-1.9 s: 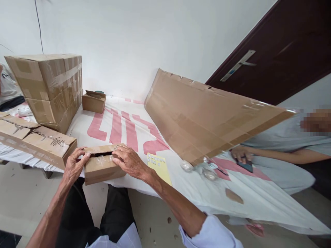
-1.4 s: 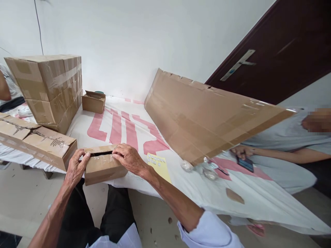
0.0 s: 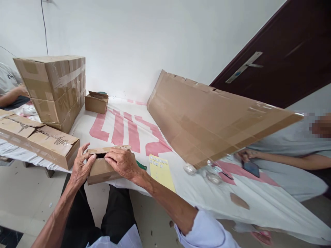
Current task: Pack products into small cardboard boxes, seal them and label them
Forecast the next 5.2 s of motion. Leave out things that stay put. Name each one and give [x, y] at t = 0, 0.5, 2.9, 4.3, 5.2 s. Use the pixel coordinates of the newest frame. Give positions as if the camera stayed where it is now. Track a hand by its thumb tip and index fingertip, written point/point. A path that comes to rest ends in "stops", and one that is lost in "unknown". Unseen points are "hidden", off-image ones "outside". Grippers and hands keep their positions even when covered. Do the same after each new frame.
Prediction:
small cardboard box: [106, 166] [107, 166] hidden [110, 159] [107, 165]
right hand: [106, 157]/[105, 162] [107, 160]/[106, 166] [193, 153]/[196, 151] [183, 160]/[179, 156] [114, 158]/[105, 157]

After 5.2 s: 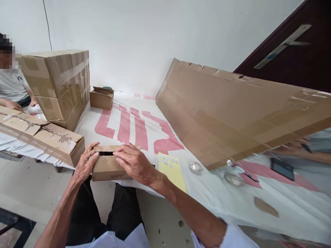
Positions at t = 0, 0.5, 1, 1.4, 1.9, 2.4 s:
left hand: [100, 152]/[102, 157] [100, 154]/[100, 162] stops
right hand: [118, 157]/[109, 156] [107, 160]/[103, 161] [107, 158]/[105, 160] [106, 156]/[106, 161] stops

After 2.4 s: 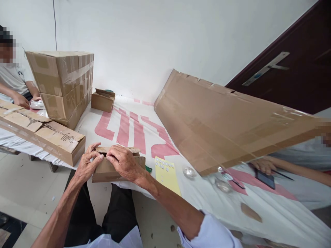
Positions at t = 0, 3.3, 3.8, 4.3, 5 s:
small cardboard box: [114, 165] hidden hidden [118, 158] [119, 161]
right hand: [107, 155]/[108, 161] [195, 161]/[198, 162] [194, 161]/[189, 161] [188, 162]/[185, 160] [187, 165]/[187, 159]

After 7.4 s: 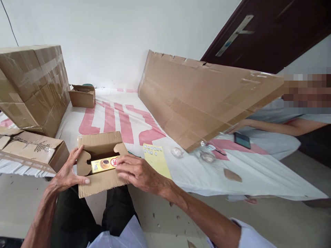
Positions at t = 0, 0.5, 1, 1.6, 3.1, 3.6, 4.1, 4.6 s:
yellow snack box: [105, 165] [105, 165] [108, 163] [105, 159] [87, 115] [88, 109] [91, 116] [93, 120]
left hand: [90, 179]/[84, 144] [91, 177]/[84, 144] [90, 177]/[84, 145] [89, 181]/[83, 145] [79, 127]/[72, 117] [77, 119]/[75, 111] [88, 122]/[86, 122] [89, 127]/[87, 127]
right hand: [117, 173]/[114, 173] [121, 158]/[122, 159] [122, 160]/[125, 157] [119, 160]/[114, 155] [105, 131]/[103, 117] [112, 109]/[108, 100] [102, 114]/[102, 108] [101, 119]/[100, 116]

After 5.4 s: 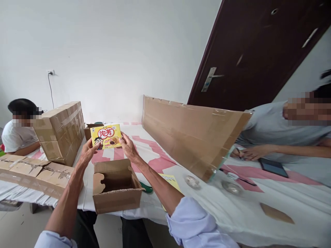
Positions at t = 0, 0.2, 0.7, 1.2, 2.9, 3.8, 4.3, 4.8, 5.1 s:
small cardboard box: [117, 189] [117, 189] [117, 189] [118, 187] [116, 187] [111, 177] [109, 171] [104, 153] [99, 144]
yellow snack box: [107, 136] [108, 134] [118, 137] [127, 150] [105, 149] [99, 138] [99, 138] [99, 138] hidden
left hand: [102, 143]/[100, 140] [102, 140]/[100, 136] [103, 151]/[97, 141] [99, 176]/[98, 173] [105, 209]/[93, 178] unknown
right hand: [117, 137]/[115, 130] [119, 134]/[117, 126] [128, 142]/[128, 137] [134, 156]/[137, 152] [139, 174]/[131, 162] [106, 145]/[107, 144] [129, 169]/[119, 158] [112, 161]/[112, 147] [105, 149]/[106, 142]

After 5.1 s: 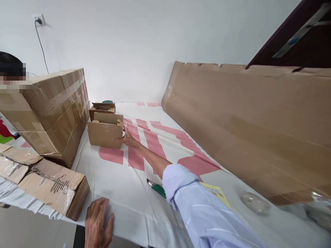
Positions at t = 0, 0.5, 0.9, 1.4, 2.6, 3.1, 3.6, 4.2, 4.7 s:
small cardboard box: [106, 132] [103, 123] [101, 125] stops
small taped cardboard box with black print: [56, 187] [56, 187] [56, 187] [68, 191] [127, 198] [124, 198] [119, 201] [113, 205] [118, 209]
left hand: [107, 212]/[109, 201] [112, 218]/[120, 207] [116, 240]/[127, 238] [56, 225]/[49, 211] [109, 233]/[94, 185] [104, 234]/[89, 184] unknown
right hand: [114, 140]/[115, 128] [109, 130]/[117, 119] [110, 173]/[111, 154] [86, 227]/[103, 170] [163, 208]/[148, 186] [161, 205]/[159, 196] [164, 204]/[158, 194] [165, 200]/[159, 194] [166, 199]/[161, 195]

